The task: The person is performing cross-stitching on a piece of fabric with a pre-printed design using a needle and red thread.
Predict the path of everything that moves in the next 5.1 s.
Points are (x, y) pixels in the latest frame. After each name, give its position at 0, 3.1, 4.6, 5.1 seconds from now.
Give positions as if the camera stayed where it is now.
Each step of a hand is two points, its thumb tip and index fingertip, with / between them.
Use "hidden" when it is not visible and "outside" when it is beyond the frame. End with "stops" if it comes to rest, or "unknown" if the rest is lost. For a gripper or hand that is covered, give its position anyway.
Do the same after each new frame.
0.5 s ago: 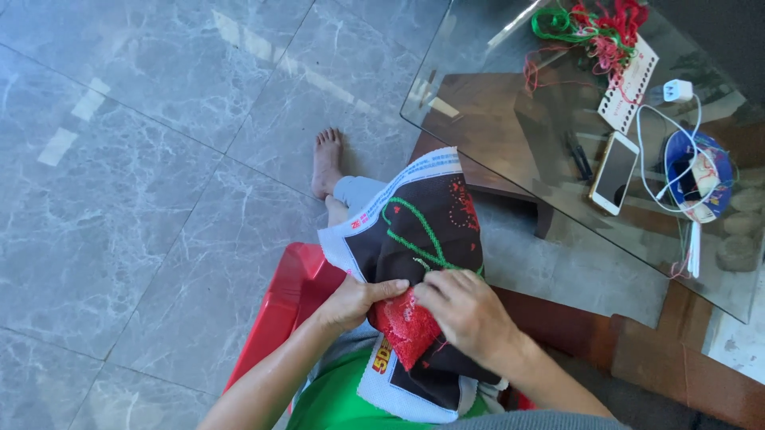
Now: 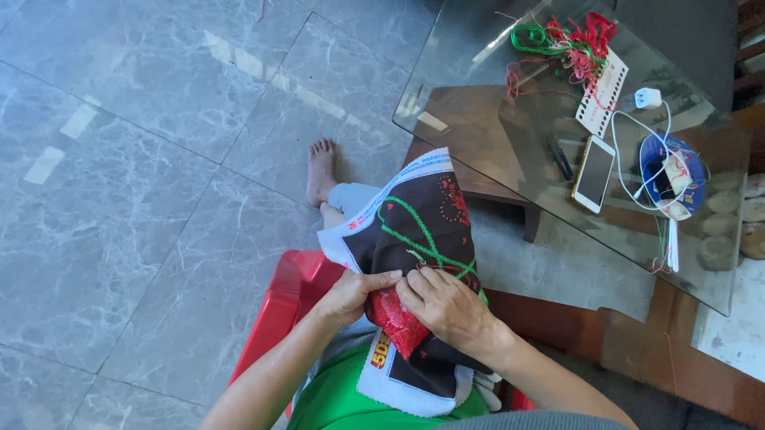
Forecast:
needle with red thread: (400, 278) (478, 305) (410, 288) (411, 287)
left hand: (415, 266)/(401, 270) (403, 283)/(396, 247) (401, 283)/(399, 264) (402, 284)/(401, 263)
right hand: (405, 293)/(399, 281) (499, 312)/(490, 313) (426, 298)/(414, 283) (425, 297)/(417, 281)

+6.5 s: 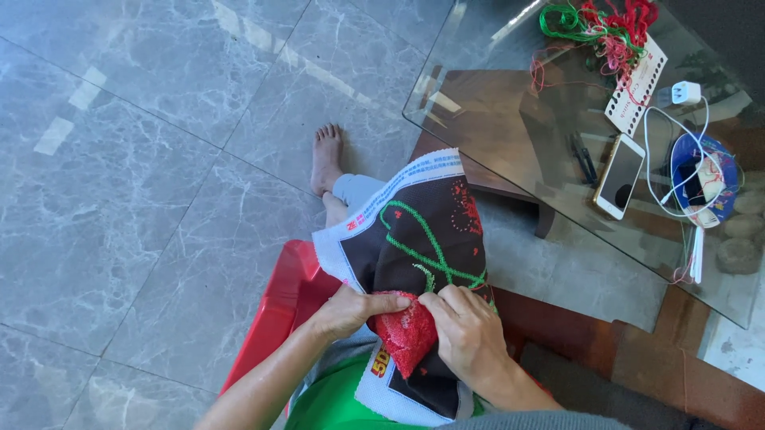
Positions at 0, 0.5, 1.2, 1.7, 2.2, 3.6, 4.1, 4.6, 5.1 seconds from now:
black printed cross-stitch fabric: (417, 277) (417, 276) (419, 277) (420, 277) (422, 281) (426, 296) (417, 287) stops
needle with red thread: (417, 299) (419, 298) (420, 302) (420, 302) (415, 306) hidden (457, 323) (421, 316) (421, 315)
left hand: (408, 297)/(410, 272) (408, 295)/(405, 286) (411, 299)/(413, 270) (412, 298)/(416, 274) (419, 304)/(421, 278) (419, 297)/(415, 287) (405, 311)/(406, 274) (412, 310)/(413, 284) (410, 311)/(408, 292)
right hand: (432, 307)/(423, 297) (435, 300)/(421, 296) (434, 301)/(418, 302) (430, 301)/(418, 304) (416, 310)/(419, 303) unknown

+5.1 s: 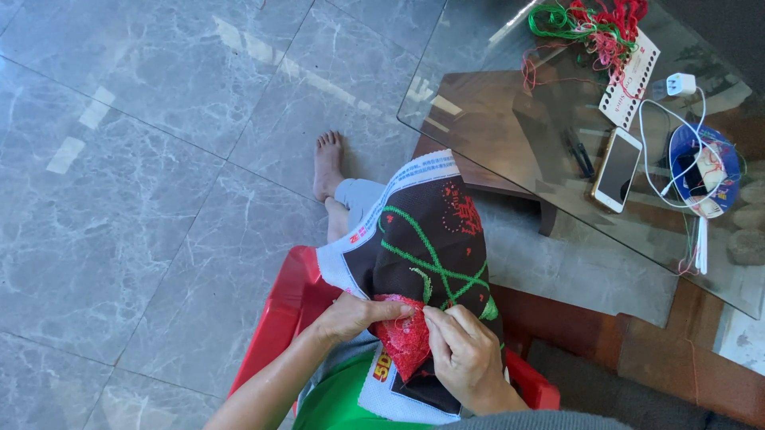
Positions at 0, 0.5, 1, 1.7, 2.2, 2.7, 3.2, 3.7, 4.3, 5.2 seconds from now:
left hand: (410, 305)/(408, 288) (409, 306)/(407, 282) (411, 305)/(411, 280) (415, 306)/(412, 268) (416, 306)/(406, 303) (416, 306)/(414, 293) (413, 302)/(414, 282) stops
right hand: (430, 322)/(426, 306) (430, 321)/(426, 305) (431, 322)/(424, 304) (429, 320)/(426, 307) (427, 308)/(425, 300) (436, 315)/(430, 302) (441, 313)/(430, 303) stops

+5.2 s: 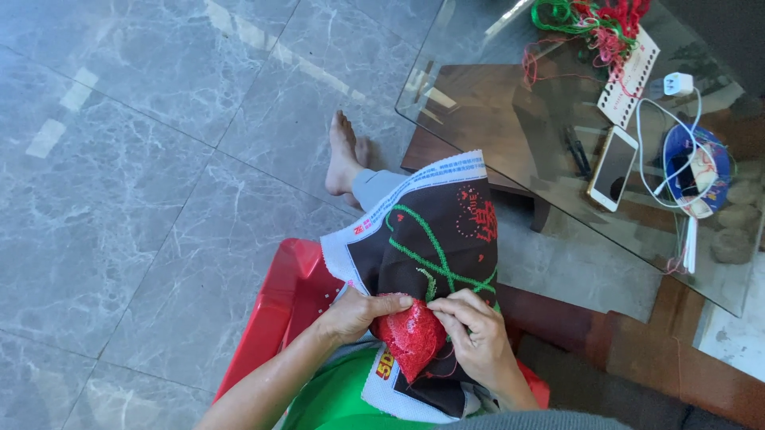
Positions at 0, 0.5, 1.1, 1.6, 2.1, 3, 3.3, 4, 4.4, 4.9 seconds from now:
black printed cross-stitch fabric: (417, 277) (417, 289) (420, 292) (425, 309) (423, 299) (412, 277) (425, 279) (419, 270) stops
needle with red thread: (426, 306) (420, 311) (416, 301) (470, 196) (479, 225) (487, 249) (503, 251) (420, 294) stops
left hand: (410, 299)/(412, 276) (426, 306)/(412, 306) (440, 299)/(423, 273) (430, 304)/(417, 291) (417, 309)/(401, 284) (403, 282)/(390, 262) (425, 297)/(421, 268) (408, 293)/(404, 262) stops
right hand: (441, 312)/(429, 304) (428, 315)/(424, 309) (423, 300)/(423, 299) (481, 175)/(465, 194) (512, 22)/outside (490, 256)/(483, 253) (506, 263)/(498, 258) (433, 299)/(424, 289) stops

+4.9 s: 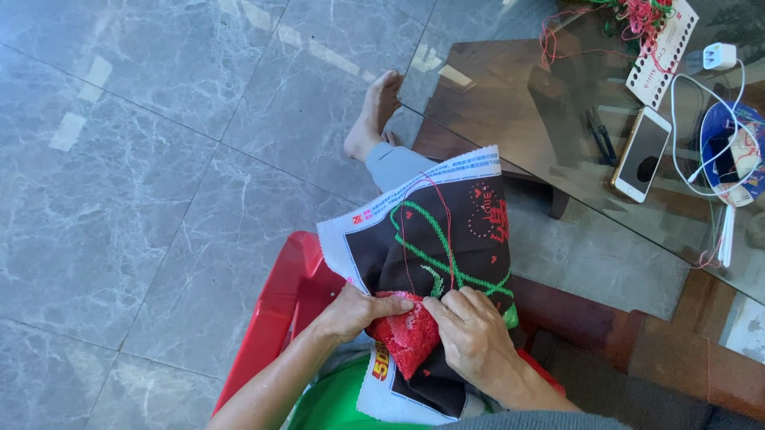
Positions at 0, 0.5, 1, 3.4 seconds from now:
black printed cross-stitch fabric: (423, 275) (424, 275) (425, 276) (428, 290)

